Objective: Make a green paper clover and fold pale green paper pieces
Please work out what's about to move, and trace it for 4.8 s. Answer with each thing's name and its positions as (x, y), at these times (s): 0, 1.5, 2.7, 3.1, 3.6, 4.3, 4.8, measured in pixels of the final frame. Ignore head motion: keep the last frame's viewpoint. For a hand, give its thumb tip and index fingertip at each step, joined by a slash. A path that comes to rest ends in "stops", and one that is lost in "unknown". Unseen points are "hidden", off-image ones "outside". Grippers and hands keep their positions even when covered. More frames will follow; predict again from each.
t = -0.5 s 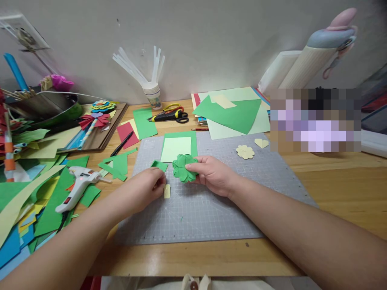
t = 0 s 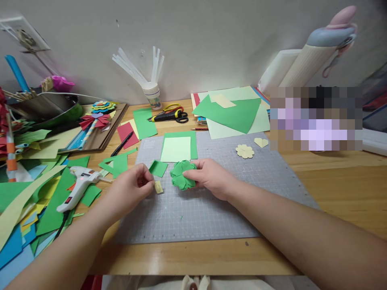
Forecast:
green paper clover: (183, 175) (182, 184) (175, 175) (174, 175) (172, 178) (171, 182) (170, 185)
small pale yellow paper strip: (158, 187) (176, 178) (175, 170) (174, 172) (172, 174) (171, 179) (170, 186)
left hand: (155, 182)/(150, 182) (170, 188)/(175, 190) (175, 179)/(169, 181) (173, 180)/(169, 183) (165, 178)/(162, 167) (165, 178)/(162, 170) (173, 182)/(172, 184)
right hand: (182, 176)/(182, 176) (183, 179)/(182, 185) (179, 170)/(173, 176) (178, 172)/(173, 180) (175, 179)/(175, 186) (175, 184)/(174, 191) (176, 188)/(177, 196)

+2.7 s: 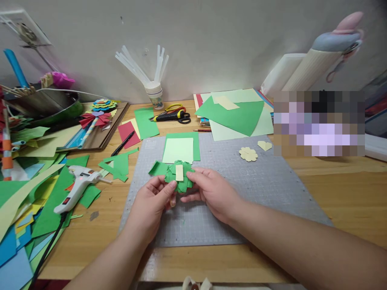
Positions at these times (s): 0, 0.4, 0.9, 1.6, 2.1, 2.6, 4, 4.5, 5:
green paper clover: (180, 177) (178, 178) (176, 180) (175, 184) (174, 187) (175, 185) (179, 182) (175, 183) (175, 179)
small pale yellow paper strip: (180, 172) (178, 174) (177, 176) (174, 181) (174, 188) (175, 183) hidden hidden hidden
left hand: (179, 182)/(173, 183) (177, 182)/(172, 185) (168, 180)/(166, 169) (169, 180)/(165, 171) (177, 184)/(176, 187) (176, 184)/(172, 178) (161, 179)/(161, 170) (171, 180)/(165, 185) (173, 182)/(166, 186)
right hand: (184, 172)/(177, 179) (182, 174)/(177, 182) (179, 181)/(179, 189) (179, 186)/(178, 194) (180, 190)/(181, 199) (179, 186)/(180, 195) (183, 172)/(188, 183) (180, 178)/(188, 188) (182, 173)/(188, 185)

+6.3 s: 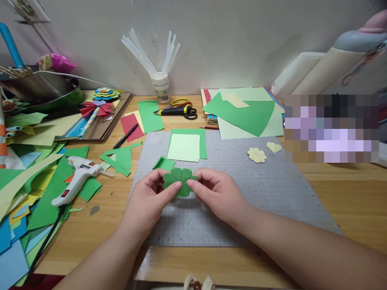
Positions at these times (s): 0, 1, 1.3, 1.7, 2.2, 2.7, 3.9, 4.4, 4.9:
green paper clover: (180, 181) (188, 187) (185, 183) (179, 182) (179, 182) (179, 191) (188, 200) (187, 196) (187, 192)
small pale yellow paper strip: hidden (188, 184) (185, 183) (179, 181) (179, 181) (181, 189) (189, 196) (188, 193) (186, 189)
left hand: (183, 182)/(175, 181) (168, 193)/(178, 184) (179, 177)/(180, 177) (183, 178)/(183, 182) (186, 181)/(186, 185) (171, 172)/(180, 176) (184, 181)/(180, 190) (182, 179)/(178, 187) (180, 178)/(176, 184)
right hand: (188, 182)/(195, 192) (191, 177)/(197, 189) (190, 177)/(197, 191) (187, 186)/(191, 192) (187, 187)/(194, 195) (188, 191)/(192, 197) (181, 192)/(192, 197) (184, 184)/(189, 195) (182, 189)/(187, 195)

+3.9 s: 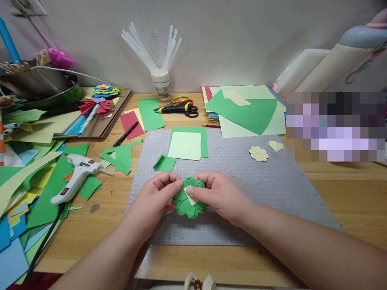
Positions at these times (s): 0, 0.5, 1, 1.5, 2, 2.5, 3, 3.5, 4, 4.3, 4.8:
green paper clover: (190, 198) (189, 194) (189, 190) (184, 179) (187, 177) (188, 178) (189, 174) (185, 182) (179, 172) (166, 164) (172, 167)
small pale yellow paper strip: (191, 195) (190, 191) (188, 188) (185, 177) (187, 176) (187, 176) (190, 172) (185, 182) (178, 172) (164, 165) (171, 167)
left hand: (185, 179)/(181, 188) (184, 178)/(179, 185) (182, 176)/(178, 183) (176, 173)/(172, 177) (178, 176)/(174, 176) (172, 171)/(173, 181) (167, 169)/(165, 175) (162, 167)/(162, 183) (170, 172)/(166, 177) (160, 165)/(156, 168) (166, 168)/(160, 170)
right hand: (183, 190)/(194, 196) (186, 183)/(190, 193) (184, 187)/(188, 194) (189, 178)/(185, 182) (188, 178)/(187, 177) (190, 176)/(189, 178) (192, 173)/(190, 174) (189, 182)/(189, 184) (197, 167)/(191, 162) (201, 161)/(194, 169) (193, 166)/(195, 171)

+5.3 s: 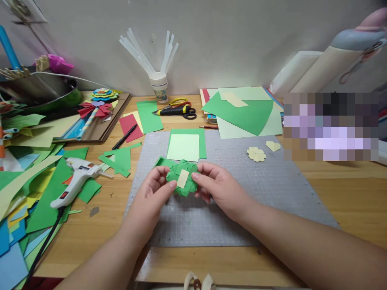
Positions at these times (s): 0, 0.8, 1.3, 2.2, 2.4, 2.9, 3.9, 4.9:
green paper clover: (183, 178) (180, 188) (181, 195) (183, 192) (183, 193) (184, 190) (180, 181) (179, 183)
small pale yellow paper strip: (183, 179) (181, 189) (180, 197) (182, 193) (182, 194) (183, 191) (179, 182) (178, 184)
left hand: (180, 180)/(176, 174) (186, 184)/(188, 183) (187, 188)/(181, 189) (184, 187)/(186, 188) (187, 190)/(188, 192) (186, 189)/(189, 188) (184, 183)/(187, 180) (185, 185)/(188, 183)
right hand: (189, 174)/(194, 181) (187, 183)/(195, 190) (187, 190)/(194, 194) (188, 186)/(196, 190) (188, 188)/(195, 191) (189, 185)/(196, 190) (187, 186)/(193, 193) (187, 189)/(192, 196)

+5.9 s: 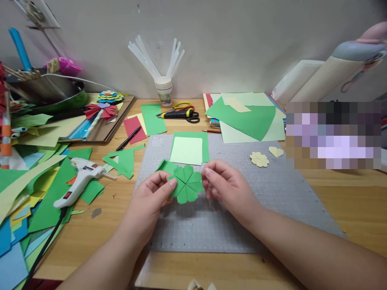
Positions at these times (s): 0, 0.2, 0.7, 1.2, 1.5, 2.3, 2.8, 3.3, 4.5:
green paper clover: (186, 184) (187, 179) (183, 176) (185, 179) (185, 179) (185, 172) (186, 174) (187, 172) (188, 199)
left hand: (179, 179)/(173, 184) (182, 180)/(174, 182) (180, 180)/(173, 180) (179, 177)/(171, 183) (179, 178)/(171, 184) (179, 178)/(171, 179) (182, 180)/(173, 182) (180, 180)/(172, 176) (184, 183)/(180, 189)
right hand: (202, 172)/(201, 177) (193, 180)/(198, 187) (193, 179)/(200, 188) (191, 182)/(197, 190) (191, 183)/(196, 191) (191, 178)/(196, 187) (191, 180)/(201, 191) (192, 178)/(196, 187) (191, 185)/(196, 197)

